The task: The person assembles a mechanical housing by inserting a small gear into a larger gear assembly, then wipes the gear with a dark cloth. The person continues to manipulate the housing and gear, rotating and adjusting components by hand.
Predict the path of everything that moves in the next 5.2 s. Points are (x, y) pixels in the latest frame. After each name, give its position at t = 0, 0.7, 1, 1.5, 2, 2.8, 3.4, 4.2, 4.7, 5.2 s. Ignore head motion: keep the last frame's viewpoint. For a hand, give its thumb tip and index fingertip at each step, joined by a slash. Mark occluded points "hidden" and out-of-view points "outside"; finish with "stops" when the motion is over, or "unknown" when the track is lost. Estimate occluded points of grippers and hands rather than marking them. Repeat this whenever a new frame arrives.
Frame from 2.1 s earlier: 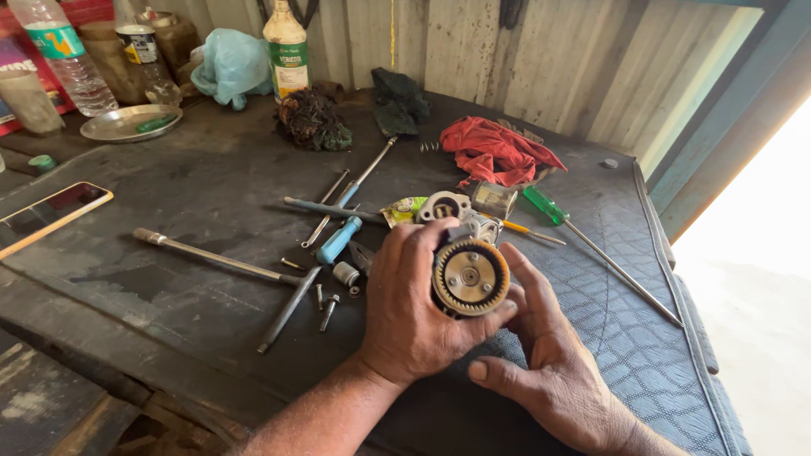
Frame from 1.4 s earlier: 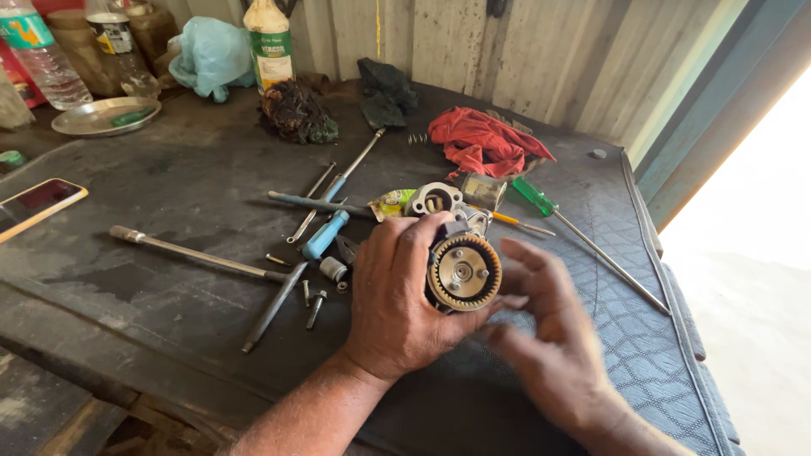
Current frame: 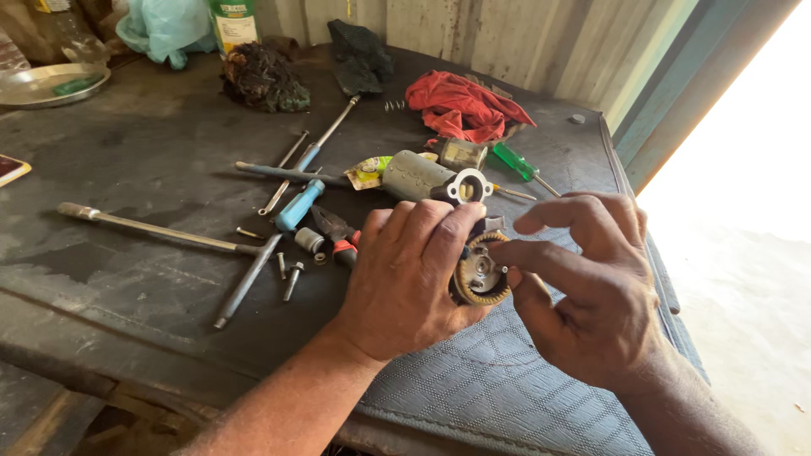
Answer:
left hand: (494, 306)/(478, 201) (499, 289)/(475, 202) (490, 291)/(467, 198) (492, 301)/(470, 203) (496, 295)/(470, 200) (497, 300)/(470, 202) (498, 293)/(474, 201) (495, 297)/(473, 202) stops
right hand: (521, 276)/(500, 254) (528, 263)/(483, 254) (520, 300)/(478, 275) (515, 297)/(470, 281) (515, 264)/(473, 253) (519, 287)/(483, 268) (525, 281)/(493, 258) (516, 290)/(474, 265) (526, 276)/(491, 252) (512, 288)/(474, 268)

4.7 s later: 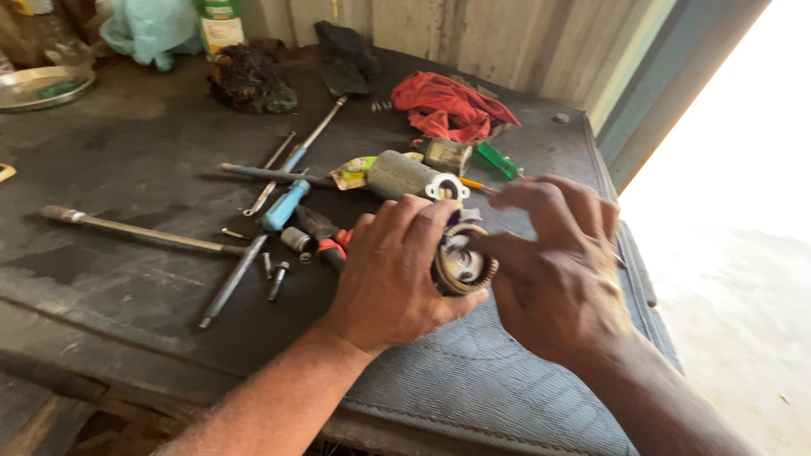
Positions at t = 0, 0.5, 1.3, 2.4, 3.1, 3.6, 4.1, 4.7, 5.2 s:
metal gear housing with ring gear: (461, 252) (461, 252) (452, 243) (476, 245) (445, 253) (475, 236) (461, 247) (451, 252) (451, 252)
small dark cloth: hidden hidden hidden (423, 246) hidden hidden hidden (326, 204) (349, 184)
left hand: (480, 294)/(454, 202) (475, 293)/(456, 201) (481, 293)/(440, 198) (454, 288)/(454, 203) (413, 206)/(419, 194) (431, 214)/(426, 183) (415, 214)/(412, 203) (304, 164)/(322, 149) (363, 147)/(342, 153)
right hand: (507, 273)/(472, 249) (493, 285)/(456, 265) (502, 264)/(477, 254) (427, 285)/(472, 207) (444, 297)/(480, 207) (488, 281)/(521, 170) (459, 296)/(484, 234) (528, 250)/(528, 203) (490, 202)/(511, 120)

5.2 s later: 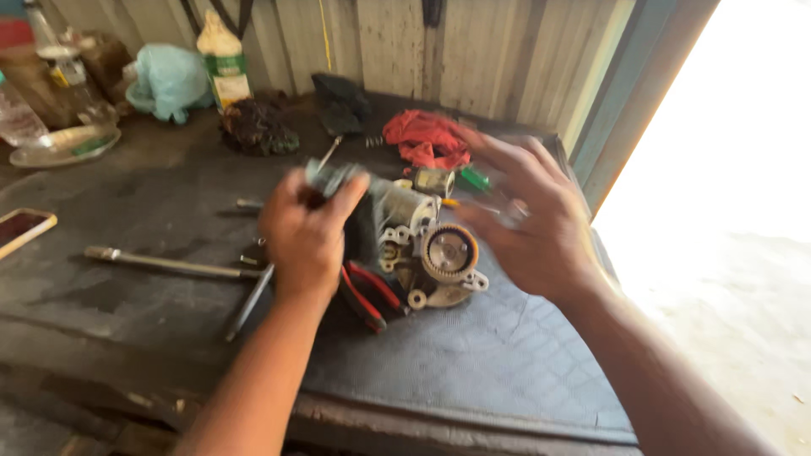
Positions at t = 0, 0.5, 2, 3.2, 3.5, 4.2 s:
small dark cloth: (348, 209) (585, 160) (512, 199) (511, 212) (511, 212) (501, 213)
blue-handled screwdriver: (294, 231) (294, 231) (283, 223) hidden hidden (273, 225)
crumpled yellow-green packet: (354, 199) (354, 199) (354, 199) (363, 170) (316, 155) (289, 152)
left hand: (358, 177)/(340, 184) (253, 133)/(267, 143) (260, 237)/(273, 226) (363, 195)/(364, 164) (327, 191)/(325, 140) (408, 237)/(424, 188)
right hand: (468, 216)/(477, 147) (611, 141)/(590, 156) (502, 195)/(514, 187) (493, 208)/(509, 204) (494, 211)/(509, 208) (484, 209)/(498, 207)

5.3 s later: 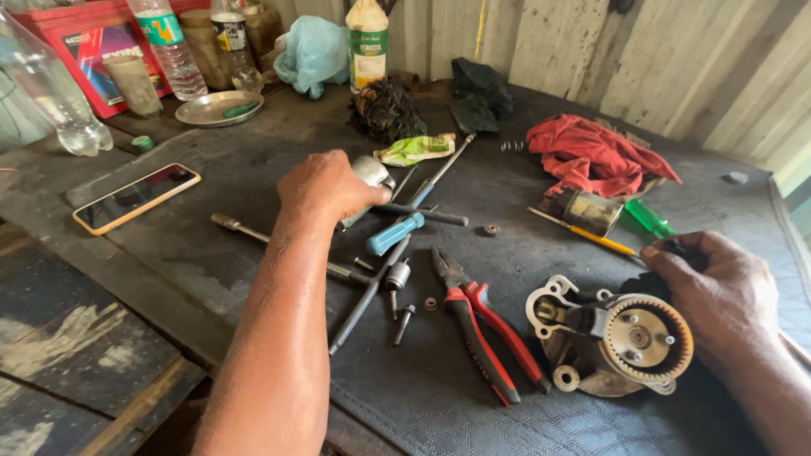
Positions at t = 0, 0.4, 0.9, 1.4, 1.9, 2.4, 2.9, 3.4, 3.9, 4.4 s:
small dark cloth: (665, 262) (661, 265) (658, 262) (659, 255) (652, 241) (695, 219) (631, 241) (657, 229) (636, 243) (649, 255)
silver cylindrical motor: (362, 184) (359, 177) (349, 178) (335, 206) stops
small metal gear: (489, 229) (489, 229) (489, 229) (489, 229) (550, 222) (642, 210) (638, 217) (638, 229) (642, 215) (645, 223)
left hand: (387, 199)/(345, 178) (387, 179)/(346, 172) (368, 200)/(335, 170) (452, 170)/(441, 149) (499, 212)/(486, 204) (620, 208)/(619, 197) (621, 222)/(627, 220) (616, 226)/(621, 225) (616, 212)/(624, 204) (619, 214)/(630, 210)
right hand: (650, 255)/(666, 256) (648, 256)/(664, 258) (640, 255)/(654, 254) (634, 251)/(652, 251) (655, 243)/(663, 216) (708, 206)/(711, 164) (638, 225)/(660, 214) (687, 208)/(666, 202) (638, 236)/(643, 203) (633, 241)/(672, 231)

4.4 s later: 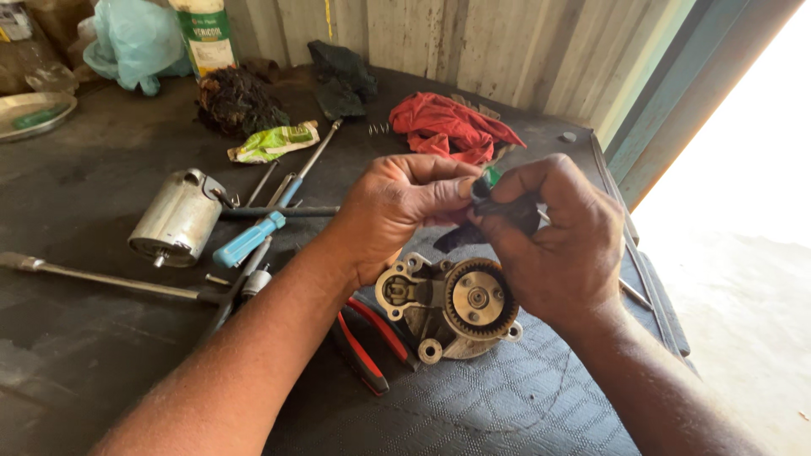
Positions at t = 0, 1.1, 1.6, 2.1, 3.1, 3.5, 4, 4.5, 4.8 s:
small dark cloth: (494, 218) (495, 220) (567, 176) (542, 187) (523, 207) (518, 211) stops
small metal gear: (479, 190) (482, 191) (468, 213) (468, 284) (493, 277) (460, 201) (467, 212) (471, 264) (467, 281)
left hand: (467, 184)/(478, 178) (466, 186)/(478, 206) (460, 230)/(480, 196) (467, 290)/(532, 221) (481, 299)/(484, 267) (440, 195)/(478, 189) (451, 223)/(476, 193) (455, 285)/(477, 252) (459, 307)/(478, 272)
right hand: (480, 207)/(508, 193) (478, 210)/(499, 195) (582, 151)/(574, 154) (534, 186)/(541, 187) (527, 188)/(537, 189) (525, 192)/(533, 195) (524, 193)/(532, 197) (524, 191)/(531, 193) (525, 188)/(533, 190)

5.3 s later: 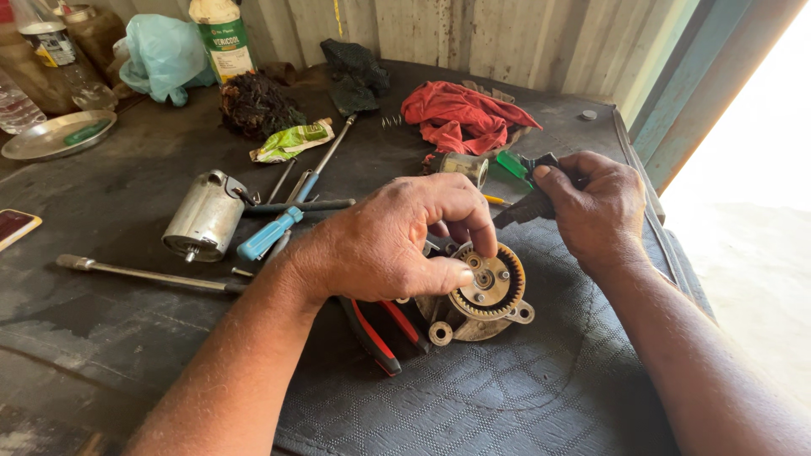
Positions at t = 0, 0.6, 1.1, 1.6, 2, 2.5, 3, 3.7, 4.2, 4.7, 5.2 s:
small metal gear: (470, 261) (469, 263) (478, 261) (478, 258) (478, 259) (492, 260) (493, 263) (496, 264) (497, 267) (495, 269) hidden
left hand: (466, 280)/(483, 255) (466, 274)/(477, 261) (481, 268)/(485, 248) (471, 267)/(495, 223) (470, 270)/(487, 240) (504, 277)/(485, 242) (480, 269)/(486, 242) (484, 272)/(488, 242) (493, 277)/(491, 254) (496, 282)/(496, 266) (499, 273)/(494, 255)

